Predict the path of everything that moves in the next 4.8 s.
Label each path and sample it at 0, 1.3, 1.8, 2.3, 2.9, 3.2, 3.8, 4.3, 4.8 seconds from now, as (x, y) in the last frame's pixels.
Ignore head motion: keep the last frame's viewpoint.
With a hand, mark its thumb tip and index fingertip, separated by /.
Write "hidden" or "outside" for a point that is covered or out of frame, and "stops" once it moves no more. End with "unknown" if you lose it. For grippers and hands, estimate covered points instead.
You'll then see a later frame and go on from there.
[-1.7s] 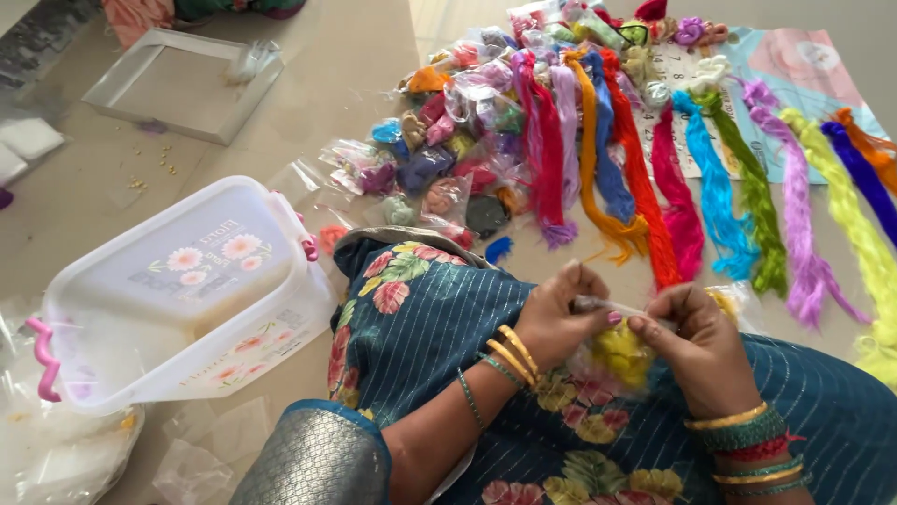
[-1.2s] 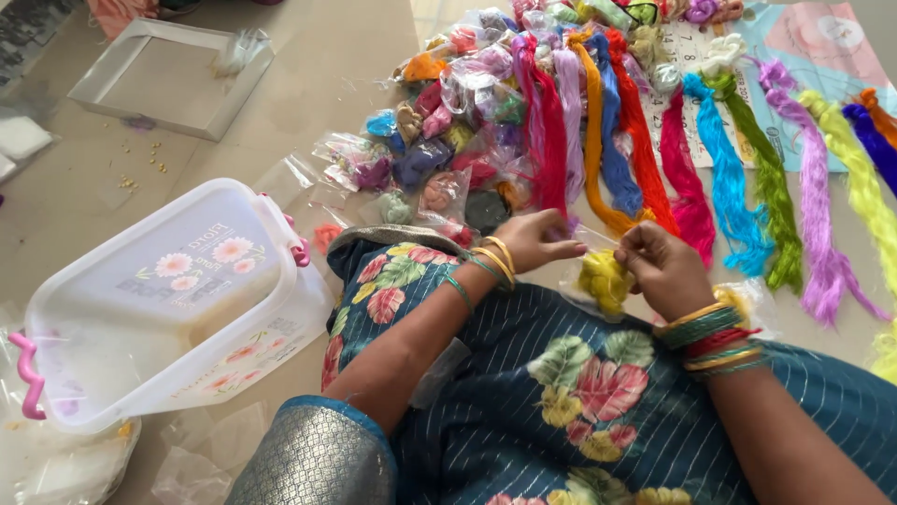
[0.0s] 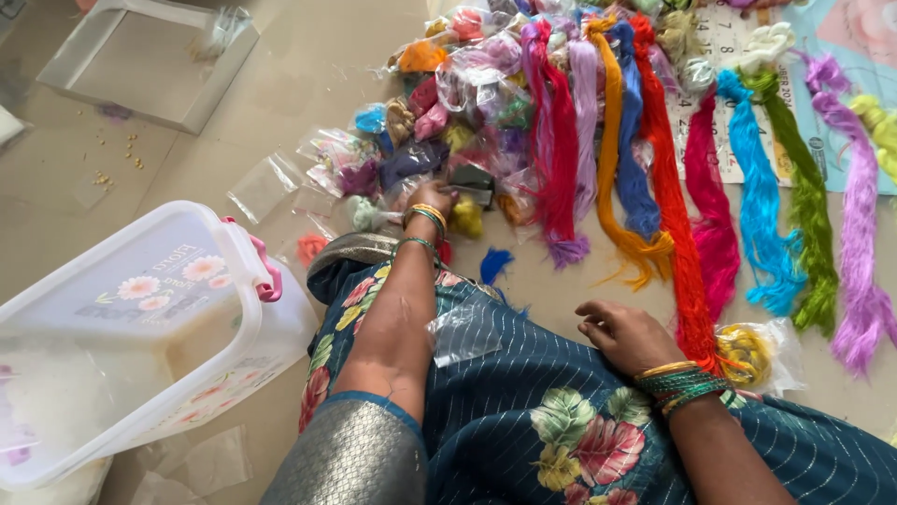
pale lavender thread skein: (584, 119) (584, 119) (584, 119) (584, 119) (584, 119) (584, 119) (594, 96) (604, 99) (661, 188)
right hand: (580, 327)/(580, 313) (591, 342)/(595, 325) (592, 340)/(595, 325) (599, 337)/(602, 324) (593, 260)/(598, 249) (579, 164)/(585, 148) (565, 106)/(575, 72) (639, 70)/(642, 56) (776, 155)/(765, 127)

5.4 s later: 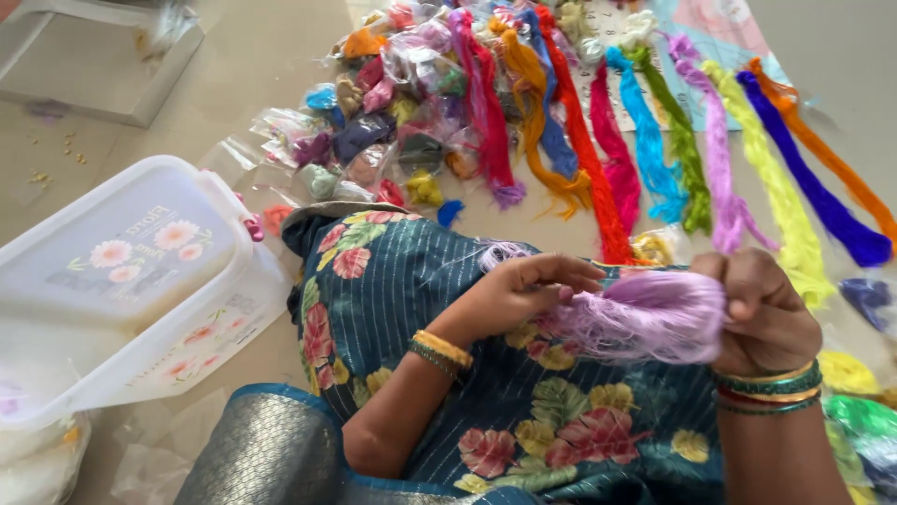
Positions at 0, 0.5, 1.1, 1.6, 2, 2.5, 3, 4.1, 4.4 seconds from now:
pale lavender thread skein: (638, 316) (672, 370) (716, 382) (635, 351) (693, 357) (697, 348) (666, 336) (657, 328) (667, 328)
left hand: (569, 292)/(597, 273) (624, 373)/(655, 342) (647, 339)/(642, 309) (691, 338)/(708, 316) (580, 322)/(585, 311) (553, 297)/(554, 297) (552, 291)/(555, 285) (538, 278)/(553, 269) (539, 292)/(549, 270)
right hand: (734, 312)/(742, 322) (804, 361)/(818, 373) (853, 426)/(830, 382) (690, 397)/(664, 341) (835, 384)/(829, 340) (640, 328)/(614, 293) (815, 394)/(823, 350) (764, 364)/(772, 314) (580, 305)/(570, 261)

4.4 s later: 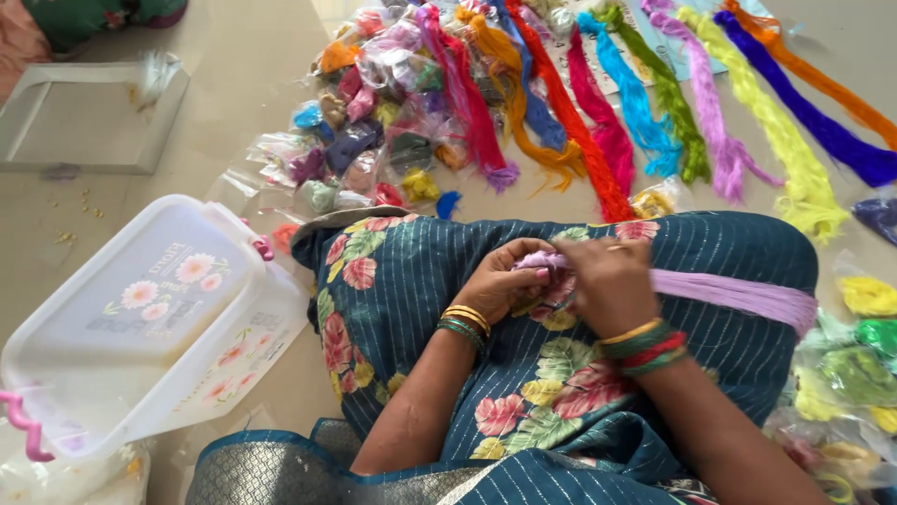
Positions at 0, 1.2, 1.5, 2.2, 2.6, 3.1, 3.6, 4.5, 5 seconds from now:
pale lavender thread skein: (673, 285) (646, 262) (655, 286) (626, 280) (650, 289) (658, 279) (650, 289) (678, 293) (671, 298)
left hand: (538, 269)/(545, 247) (526, 256)/(533, 246) (532, 255)/(541, 244) (527, 262)/(537, 252) (529, 255)/(541, 246) (527, 257)/(532, 247) (522, 253)/(531, 243) (537, 254)/(540, 249) (531, 254)/(538, 246)
right hand: (579, 275)/(562, 234) (689, 272)/(656, 245) (865, 346)/(852, 315) (676, 281)/(647, 248) (834, 288)/(843, 263) (621, 268)/(598, 241) (845, 369)/(858, 351) (878, 339)/(855, 305) (562, 286)/(568, 271)

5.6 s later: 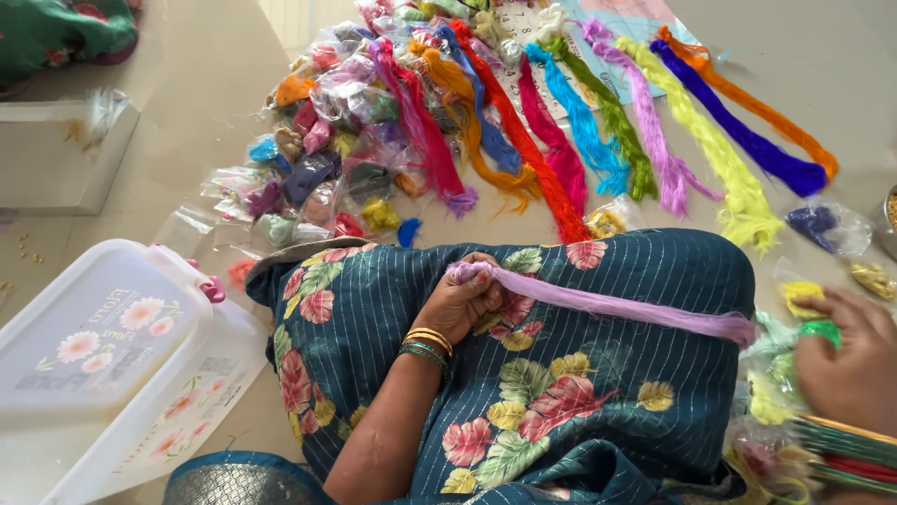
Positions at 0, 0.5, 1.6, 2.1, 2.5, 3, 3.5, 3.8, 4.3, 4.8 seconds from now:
pale lavender thread skein: (610, 306) (634, 301) (561, 296) (592, 312) (605, 314) (589, 306) (598, 309) (591, 282) (597, 302) (575, 304)
right hand: (787, 321)/(770, 298) (556, 285)/(540, 264) (570, 314)/(568, 291) (738, 320)/(743, 311) (499, 306)/(507, 289) (781, 388)/(784, 378) (492, 293)/(486, 248) (690, 297)/(675, 264) (678, 288)/(681, 267) (629, 334)/(625, 306)

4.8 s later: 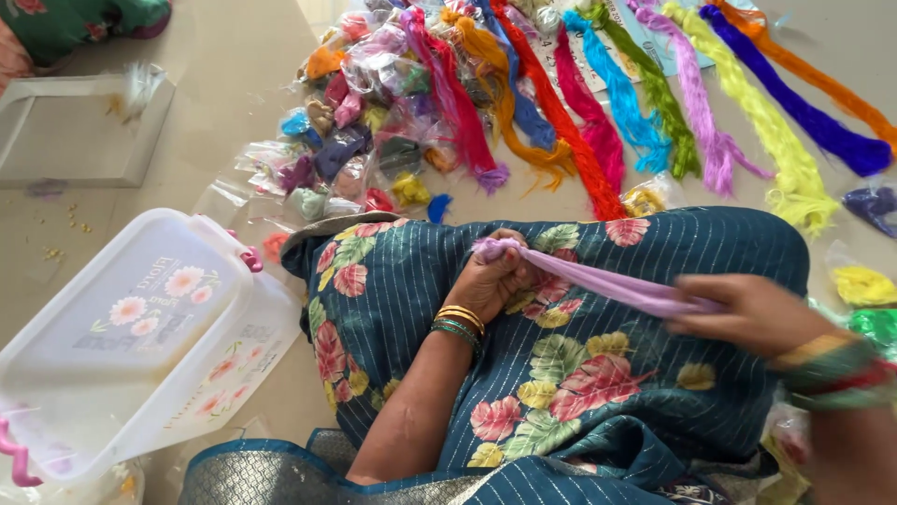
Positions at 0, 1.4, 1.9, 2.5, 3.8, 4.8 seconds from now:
pale lavender thread skein: (624, 289) (654, 294) (684, 299) (667, 293) (688, 294) (661, 291)
left hand: (514, 252)/(519, 246) (535, 256)/(538, 247) (534, 259)/(534, 249) (542, 261)/(541, 251) stops
right hand: (681, 322)/(676, 292) (847, 356)/(870, 362) (604, 276)/(580, 241) (863, 338)/(857, 296) (593, 276)/(585, 236) (687, 287)/(688, 244)

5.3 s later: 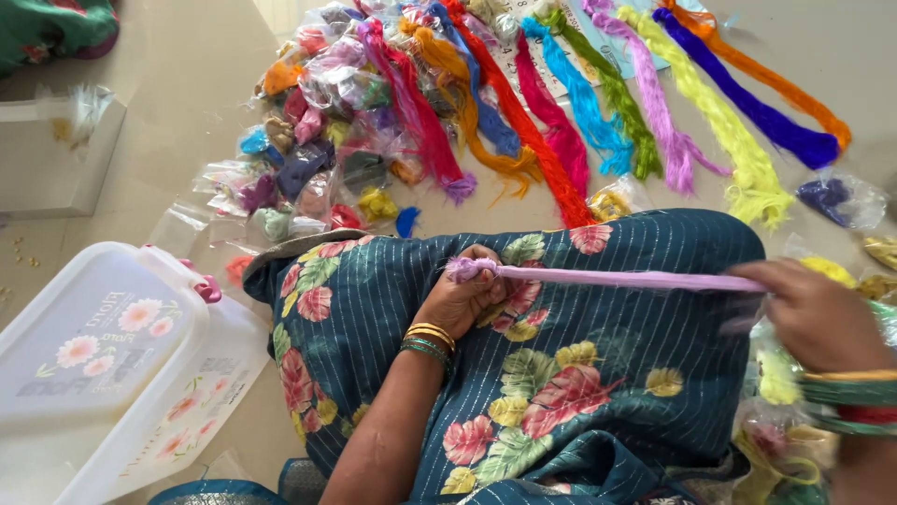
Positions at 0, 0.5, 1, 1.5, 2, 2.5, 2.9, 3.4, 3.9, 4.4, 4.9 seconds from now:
pale lavender thread skein: (617, 279) (612, 290) (606, 281) (609, 295) (623, 296) (601, 279) (636, 285) (623, 270) (658, 290) (617, 273) (627, 291)
left hand: (486, 273)/(488, 262) (488, 271)/(489, 260) (484, 272)/(487, 262) (486, 269)/(492, 259) (484, 267)/(488, 257) (482, 261)/(486, 253) (486, 263)/(490, 253) (488, 262)/(493, 252) (493, 268)/(499, 257) (494, 269)/(498, 259) (505, 274)/(509, 263)
right hand: (757, 289)/(727, 273) (790, 304)/(808, 240) (571, 285)/(553, 265) (809, 348)/(802, 305) (544, 279)/(513, 245) (817, 330)/(796, 293) (552, 280)/(554, 232) (784, 288)/(758, 260) (601, 281)/(591, 242) (747, 287)/(720, 261) (765, 293)/(748, 259)

